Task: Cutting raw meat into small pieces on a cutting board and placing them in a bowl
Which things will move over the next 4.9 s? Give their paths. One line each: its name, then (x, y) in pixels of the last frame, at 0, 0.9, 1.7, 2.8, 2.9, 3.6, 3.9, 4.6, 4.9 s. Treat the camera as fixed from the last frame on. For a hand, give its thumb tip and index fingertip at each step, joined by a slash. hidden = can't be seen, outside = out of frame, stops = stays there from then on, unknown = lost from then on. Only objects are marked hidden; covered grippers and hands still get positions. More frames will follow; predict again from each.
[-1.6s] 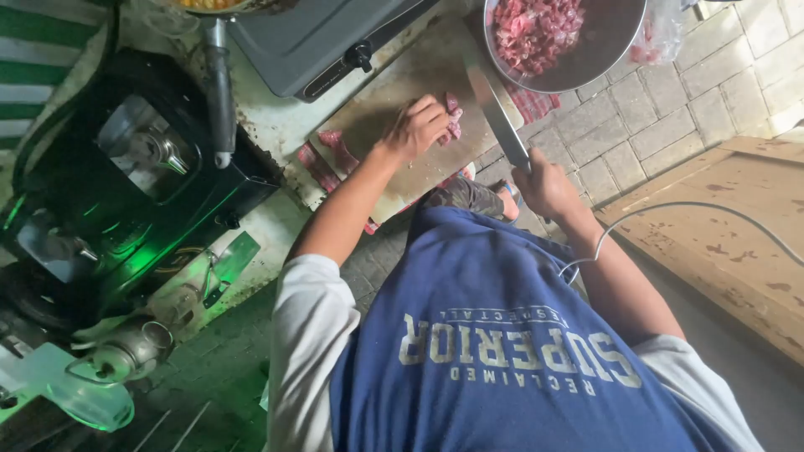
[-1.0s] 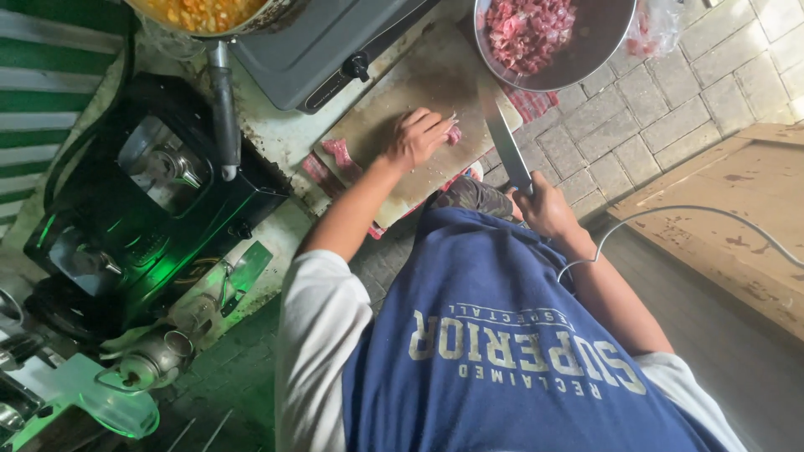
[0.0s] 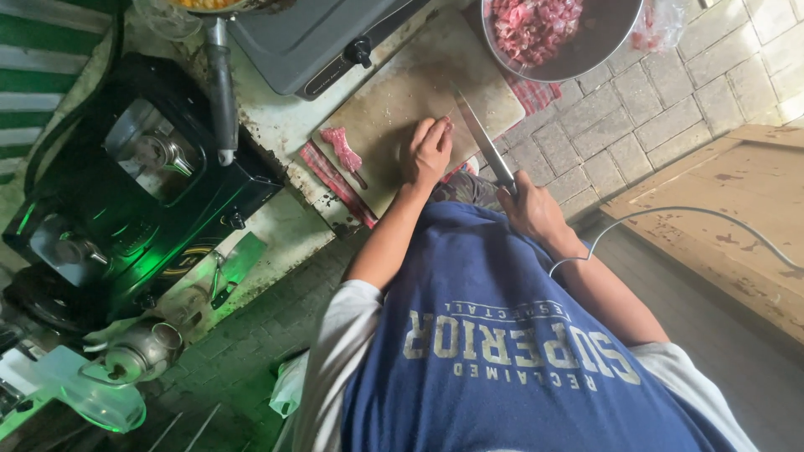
large kitchen knife: (486, 146) (468, 151) (462, 133) (457, 146) (458, 144) (458, 126) (446, 142) (450, 143) (443, 140)
chunk of raw meat: (446, 128) (443, 133) (435, 117) (435, 122) (436, 121) (429, 118) stops
left hand: (448, 127)/(448, 120) (448, 133)/(447, 128) (440, 124)/(441, 114) (431, 131)/(434, 122) (433, 131)/(433, 123) (431, 136)/(429, 128) (431, 137)/(426, 135) (426, 133)/(423, 125) (424, 135)/(425, 125)
right hand: (500, 192)/(516, 190) (496, 195)/(503, 190) (493, 170)/(499, 164) (497, 186)/(499, 180) (497, 182)/(498, 177) (489, 165)/(500, 156) (484, 178)/(491, 170) (490, 181)/(495, 173) (480, 158)/(493, 191)

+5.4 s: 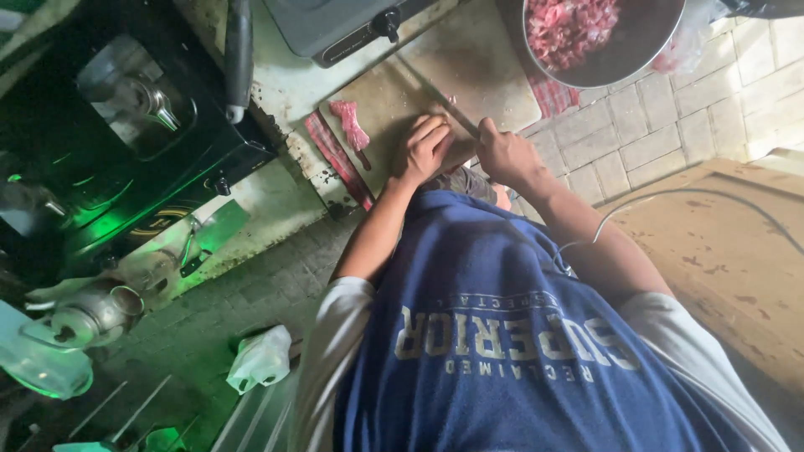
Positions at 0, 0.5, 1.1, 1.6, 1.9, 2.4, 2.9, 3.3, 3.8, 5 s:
large kitchen knife: (456, 112) (461, 141) (458, 145) (431, 124) (461, 147) (451, 139) (439, 129) (474, 156) (451, 133) (473, 146)
chunk of raw meat: (448, 113) (442, 131) (441, 124) (437, 119) (448, 132) (448, 130) (444, 131) (428, 150) (428, 158) (421, 143)
left hand: (452, 131)/(452, 130) (447, 136)/(444, 134) (440, 132)/(442, 123) (435, 131)/(436, 123) (441, 133)/(442, 131) (441, 134)/(443, 134) (438, 136)/(440, 135) (424, 131)/(426, 133) (417, 151)/(427, 148) (412, 137)/(426, 132)
right hand: (481, 148)/(487, 136) (497, 181)/(502, 175) (500, 185)/(503, 178) (469, 143)/(476, 142) (494, 172)/(502, 171) (494, 180)/(494, 172) (477, 153)/(480, 144) (508, 172)/(517, 199) (480, 176)/(487, 162) (482, 196)/(492, 188)

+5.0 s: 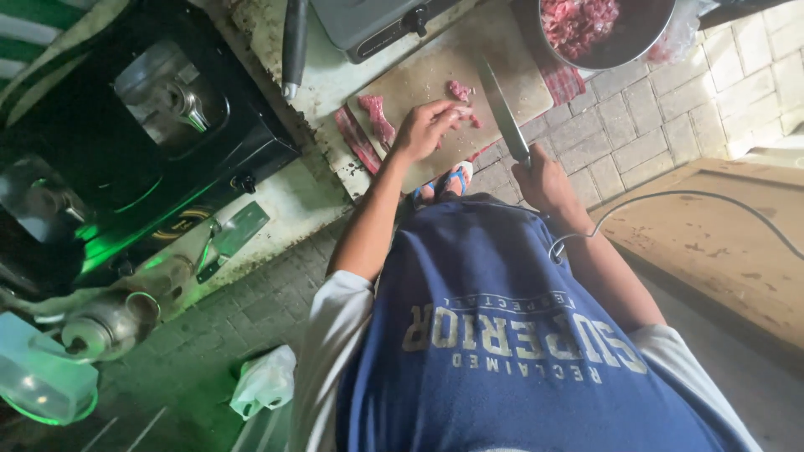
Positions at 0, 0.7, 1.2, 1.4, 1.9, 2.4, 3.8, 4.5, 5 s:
large kitchen knife: (506, 122) (479, 145) (472, 149) (463, 131) (472, 143) (469, 138) (474, 136) (459, 112) (480, 131)
chunk of raw meat: (462, 117) (468, 112) (465, 109) (464, 108) (465, 109) (461, 107) (454, 107) (454, 94) (458, 93)
left hand: (455, 110)/(466, 107) (452, 128)/(455, 119) (448, 118)/(447, 120) (447, 119)/(448, 119) (443, 114)/(446, 108) (435, 118)/(441, 106) (446, 118)/(443, 113) (442, 114)/(440, 116) (450, 103)/(443, 113)
right hand: (517, 167)/(525, 161) (498, 191)/(510, 188) (490, 194)/(497, 187) (480, 170)/(485, 164) (495, 185)/(501, 178) (490, 178)/(499, 179) (502, 176)/(505, 169) (476, 155)/(490, 146) (509, 166)/(517, 138)

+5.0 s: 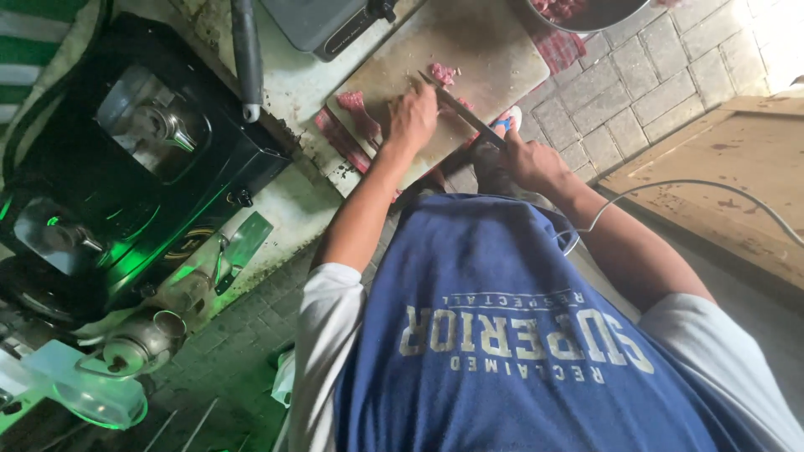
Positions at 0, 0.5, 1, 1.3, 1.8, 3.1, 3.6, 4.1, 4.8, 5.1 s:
large kitchen knife: (470, 117) (498, 101) (487, 120) (475, 114) (474, 117) outside (538, 63) (494, 106) (472, 124) (468, 124)
chunk of raw meat: (441, 78) (448, 83) (461, 90) (459, 93) (444, 79) outside hidden hidden hidden hidden
small scrap of raw meat: hidden hidden hidden hidden hidden (433, 102) (420, 128) (425, 127) (440, 117) (434, 115)
left hand: (433, 91)/(427, 102) (454, 94)/(435, 64) (468, 105)/(466, 93) (461, 103)/(460, 91) (440, 83)/(439, 79) outside (427, 134)/(404, 113) (429, 110)/(421, 103) (444, 116)/(443, 111) (439, 115)/(440, 111)
right hand: (504, 151)/(512, 119) (522, 147)/(535, 143) (499, 159)/(502, 157) (480, 151)/(487, 151) (496, 163)/(499, 155) (705, 40)/(705, 51) (591, 97)/(589, 91) (530, 151)/(539, 141) (515, 156)/(519, 149) (511, 157)/(520, 150)

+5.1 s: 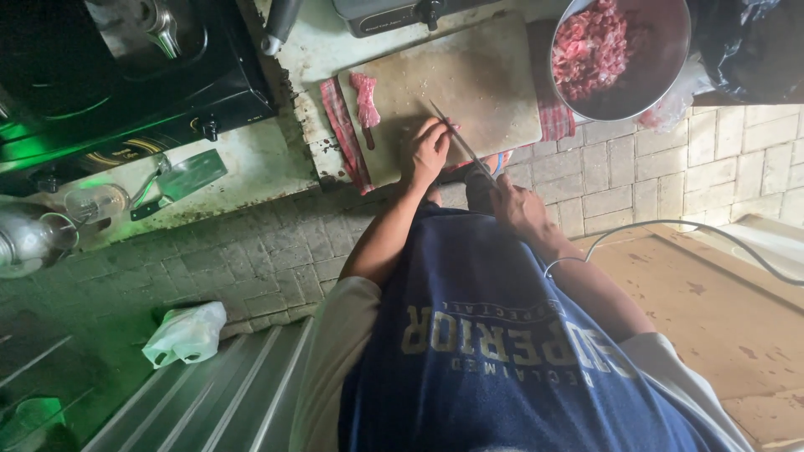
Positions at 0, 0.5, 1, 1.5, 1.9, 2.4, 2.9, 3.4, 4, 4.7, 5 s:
large kitchen knife: (467, 149) (454, 130) (464, 132) (459, 146) (448, 118) (480, 137) (496, 138) (491, 141) (692, 103) (488, 139) (530, 142)
strip of raw meat: (366, 99) (366, 99) (366, 99) (366, 99) (366, 99) (366, 99) (366, 99) (366, 99) (366, 99) (366, 102) (403, 106)
small scrap of raw meat: (451, 126) (446, 112) (445, 126) (448, 123) (452, 123) (453, 127) (462, 122) (477, 113) (597, 48) hidden hidden
left hand: (448, 129)/(451, 127) (445, 127)/(449, 120) (443, 129)/(446, 124) (442, 131)/(445, 128) (448, 133)/(451, 130) (444, 129)/(450, 107) (459, 126)/(460, 111) (473, 123)/(463, 103) (576, 66)/(603, 46) (371, 81)/(367, 108) (414, 110)/(412, 84)
right hand: (492, 194)/(501, 191) (480, 163)/(488, 156) (487, 171)/(496, 167) (492, 183)/(494, 180) (467, 161)/(480, 160) (491, 182)/(499, 176) (507, 180)/(511, 178) (502, 186)/(511, 181) (653, 174)/(656, 176) (505, 197)/(526, 200) (533, 196)/(537, 199)

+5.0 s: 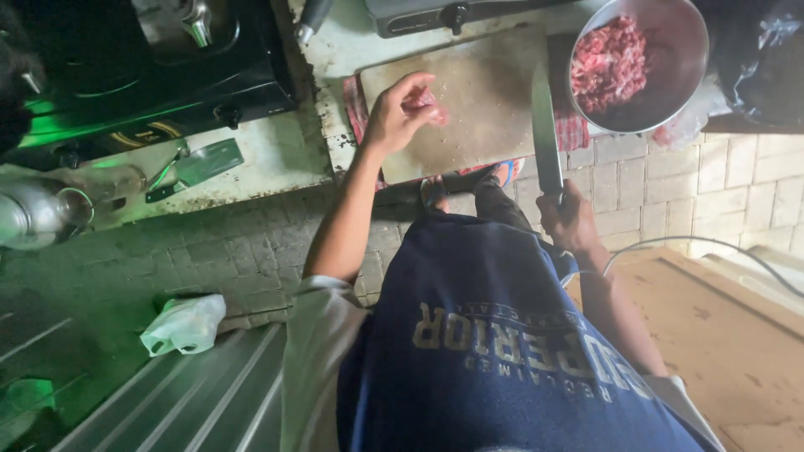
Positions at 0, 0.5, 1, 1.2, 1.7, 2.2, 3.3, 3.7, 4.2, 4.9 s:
large kitchen knife: (546, 144) (525, 140) (524, 134) (523, 136) (489, 141) (485, 143) (467, 113) (457, 102) (464, 111) (467, 109)
strip of raw meat: (425, 104) (456, 121) (453, 118) (455, 119) (465, 125) (463, 111) (456, 105) (450, 108) (457, 112) (467, 122)
left hand: (435, 107)/(435, 82) (434, 115)/(429, 104) (481, 138)/(489, 137) (474, 157)/(486, 154) (465, 132)/(465, 132) (463, 127)/(470, 117) (451, 115)/(449, 99) (444, 112)/(447, 103) (448, 105)/(448, 110) (454, 123)/(460, 117)
right hand: (547, 197)/(551, 201) (529, 195)/(540, 194) (533, 181)/(542, 182) (531, 185)/(543, 187) (516, 173)/(510, 160) (538, 172)/(536, 170) (514, 148)/(486, 123) (494, 134)/(476, 109) (514, 147)/(491, 131) (500, 150)/(486, 121)

